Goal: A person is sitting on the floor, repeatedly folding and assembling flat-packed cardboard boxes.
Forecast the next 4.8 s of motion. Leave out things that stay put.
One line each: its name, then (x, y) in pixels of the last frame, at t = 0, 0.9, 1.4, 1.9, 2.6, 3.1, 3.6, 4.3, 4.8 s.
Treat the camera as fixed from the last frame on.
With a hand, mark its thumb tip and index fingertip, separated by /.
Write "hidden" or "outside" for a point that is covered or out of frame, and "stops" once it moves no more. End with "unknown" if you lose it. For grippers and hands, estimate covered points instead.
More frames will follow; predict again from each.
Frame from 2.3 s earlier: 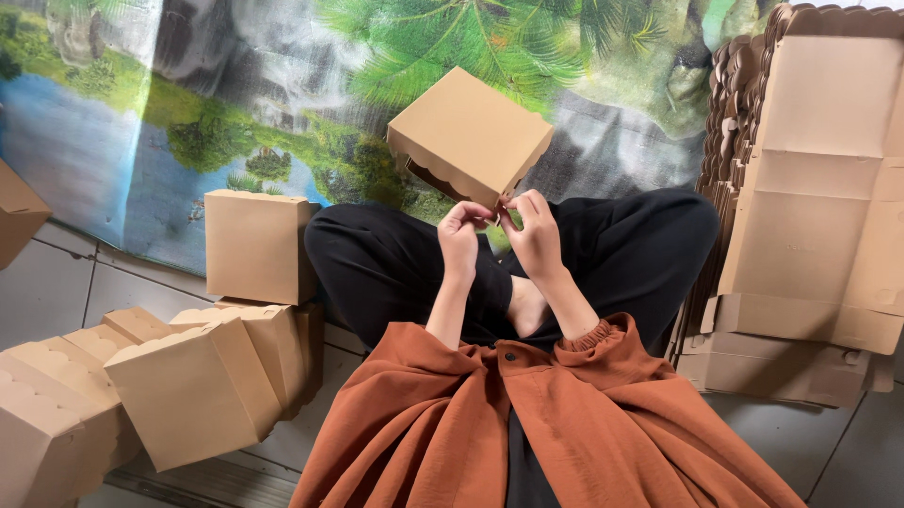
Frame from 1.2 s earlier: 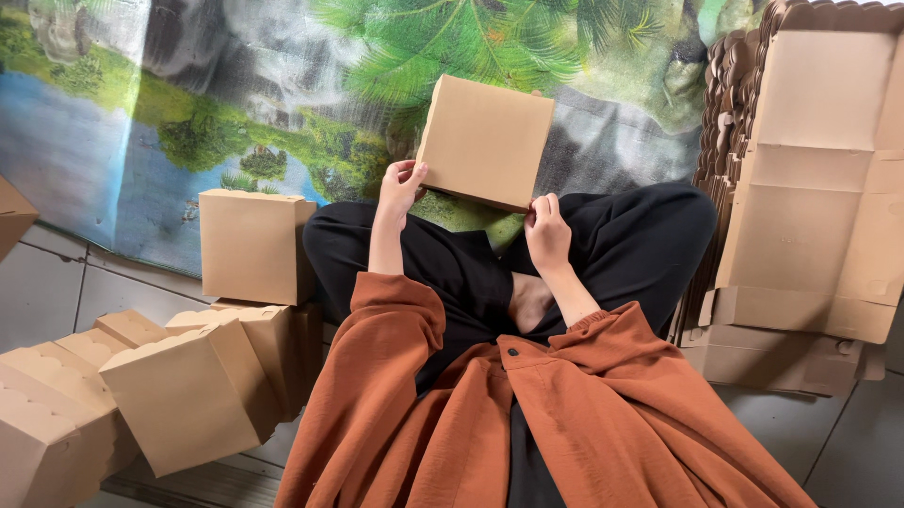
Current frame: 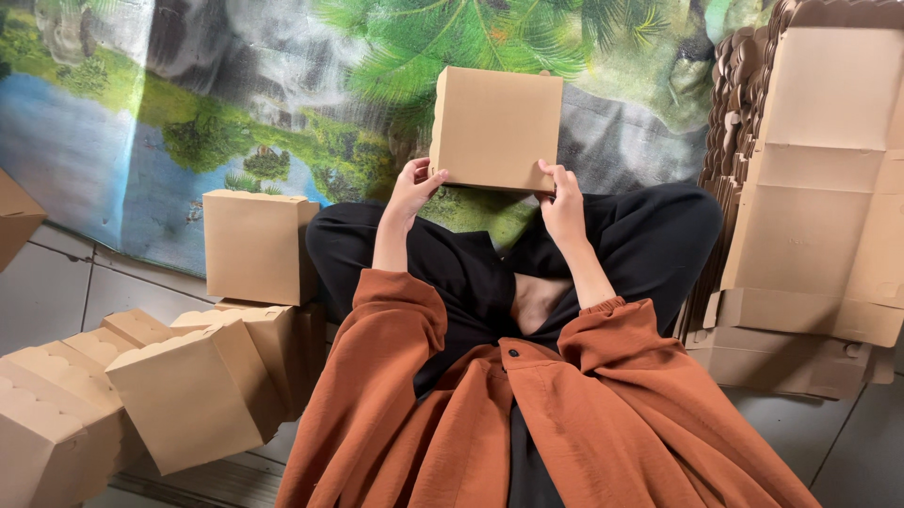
left hand: (450, 171)/(432, 161) (450, 182)/(436, 178) (483, 199)/(463, 195) (484, 196)/(462, 192) (489, 203)/(459, 164) (460, 193)/(472, 150) (460, 189)/(470, 146) (462, 186)/(475, 144) (469, 186)/(468, 173)
right hand: (537, 191)/(542, 165) (520, 201)/(536, 164) (535, 183)/(537, 157) (501, 188)/(536, 160) (540, 186)/(571, 144) (573, 185)/(562, 154) (575, 181)/(563, 148) (575, 180)/(564, 150) (566, 160)/(569, 158)

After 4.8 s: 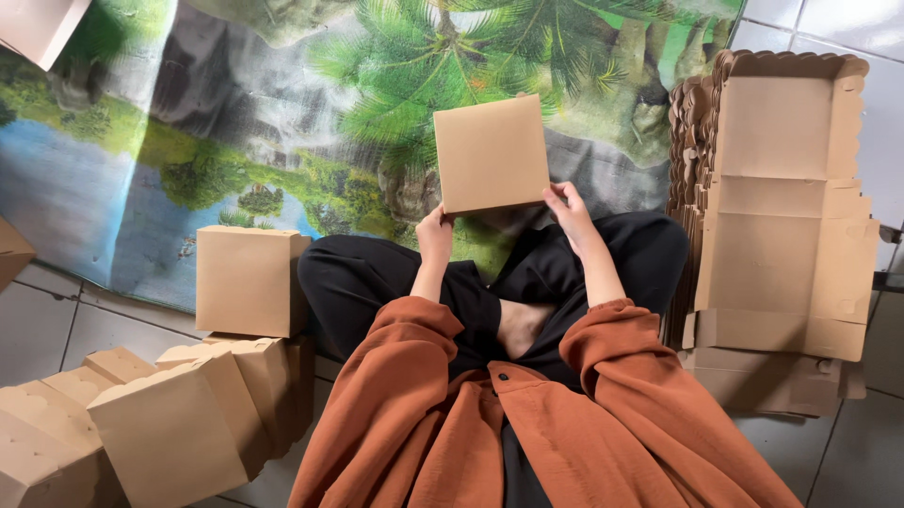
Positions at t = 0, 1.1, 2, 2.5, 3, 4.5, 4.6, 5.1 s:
assembled brown cardboard box: (492, 154) (483, 152) (197, 280) (219, 280) (221, 281) (236, 271) stops
unfolded cardboard box blank: (781, 206) (781, 206) (781, 206) (781, 206) (781, 206) (761, 234) (765, 233) (763, 225)
left hand: (454, 215)/(453, 202) (449, 196)/(447, 201) (202, 332)/(238, 322) (239, 320)/(266, 325) (252, 332)/(272, 335) (699, 312)/(711, 308) (698, 312)/(710, 311) (690, 309)/(704, 310)
right hand: (542, 188)/(545, 187) (563, 174)/(555, 176) (564, 182)/(543, 188) (562, 184)/(539, 189) (563, 185)/(540, 190) (705, 305)/(713, 301) (711, 316)/(717, 302) (716, 311)/(717, 299)

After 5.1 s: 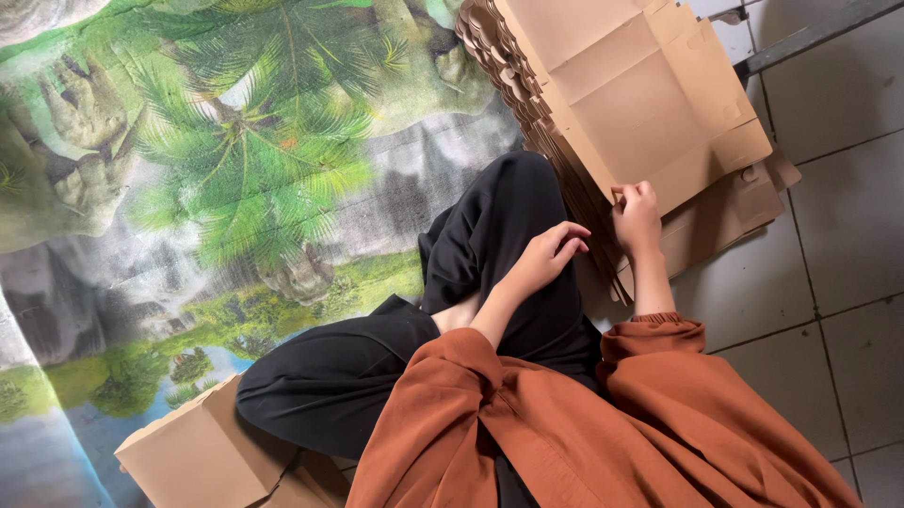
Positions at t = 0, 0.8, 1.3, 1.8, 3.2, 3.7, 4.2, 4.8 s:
unfolded cardboard box blank: (629, 82) (647, 94) (530, 142) (402, 194) (307, 190) (311, 188) stops
left hand: (575, 241)/(588, 234) (568, 207)/(558, 191) (480, 219)/(473, 198) (351, 284)/(339, 264) (354, 284)/(353, 267) (388, 278)/(387, 253) (410, 256)/(399, 227) (410, 255)/(406, 226)
right hand: (619, 206)/(614, 194) (639, 190)/(642, 199) (605, 212)/(631, 186) (497, 233)/(492, 191) (417, 227)/(402, 212) (415, 259)/(401, 246) (416, 247)/(399, 221) (424, 250)/(410, 235)

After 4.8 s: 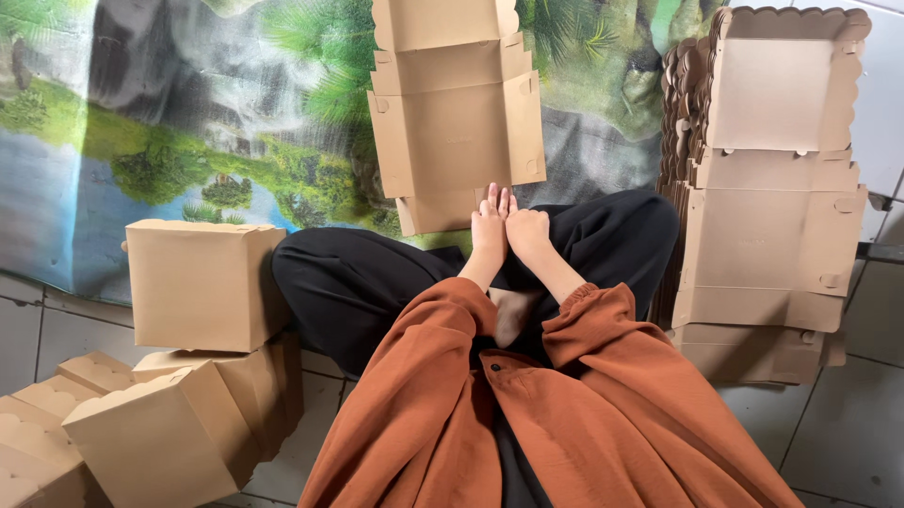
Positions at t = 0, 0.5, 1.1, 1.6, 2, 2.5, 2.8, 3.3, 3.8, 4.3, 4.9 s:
left hand: (497, 221)/(509, 194) (514, 214)/(505, 190) (497, 224)/(506, 194) (507, 222)/(502, 195) (477, 245)/(482, 219) (430, 233)/(392, 224) (432, 233)/(398, 220) (451, 250)/(431, 211) (430, 228)/(426, 200) (444, 215)/(444, 208) (450, 246)/(450, 233)
right hand: (519, 225)/(513, 204) (518, 237)/(511, 232) (519, 222)/(517, 196) (513, 235)/(511, 244) (510, 222)/(513, 228) (505, 228)/(497, 220) (506, 227)/(492, 202) (507, 229)/(494, 200) (505, 227)/(493, 200) (502, 227)/(494, 199) (465, 235)/(432, 210)

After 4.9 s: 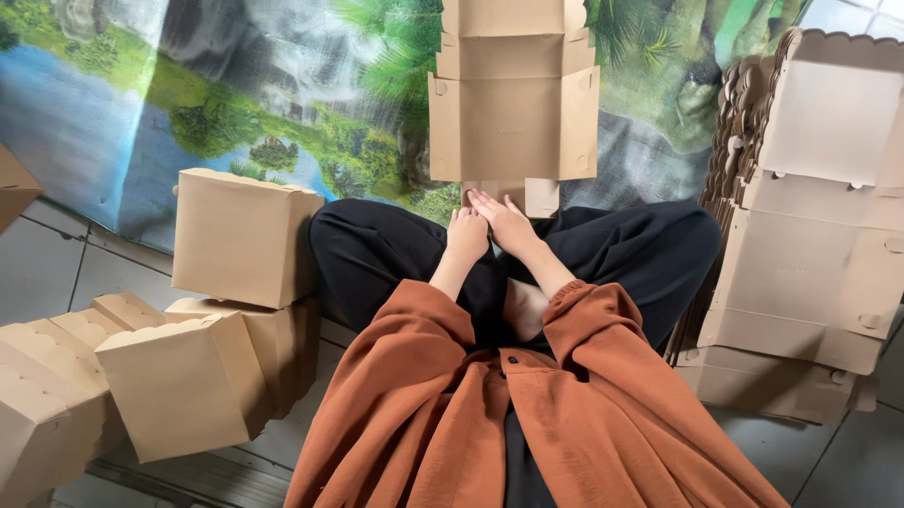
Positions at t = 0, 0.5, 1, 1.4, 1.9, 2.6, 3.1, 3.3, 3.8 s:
unfolded cardboard box blank: (513, 95) (530, 91) (530, 93) (527, 87) (527, 85) (529, 87) (530, 83) (533, 85) (532, 75)
left hand: (481, 234)/(481, 222) (487, 217)/(494, 203) (489, 223)/(496, 205) (491, 225)/(493, 208) (497, 219)/(494, 211) (484, 227)/(492, 219) (470, 218)/(481, 206) (463, 214)/(460, 200) (457, 216)/(451, 197)
right hand: (499, 223)/(469, 194) (528, 223)/(499, 183) (509, 209)/(495, 198) (506, 209)/(491, 195) (497, 207)/(490, 177) (499, 213)/(492, 190) (502, 222)/(494, 215) (477, 196)/(472, 197) (507, 211)/(494, 170)

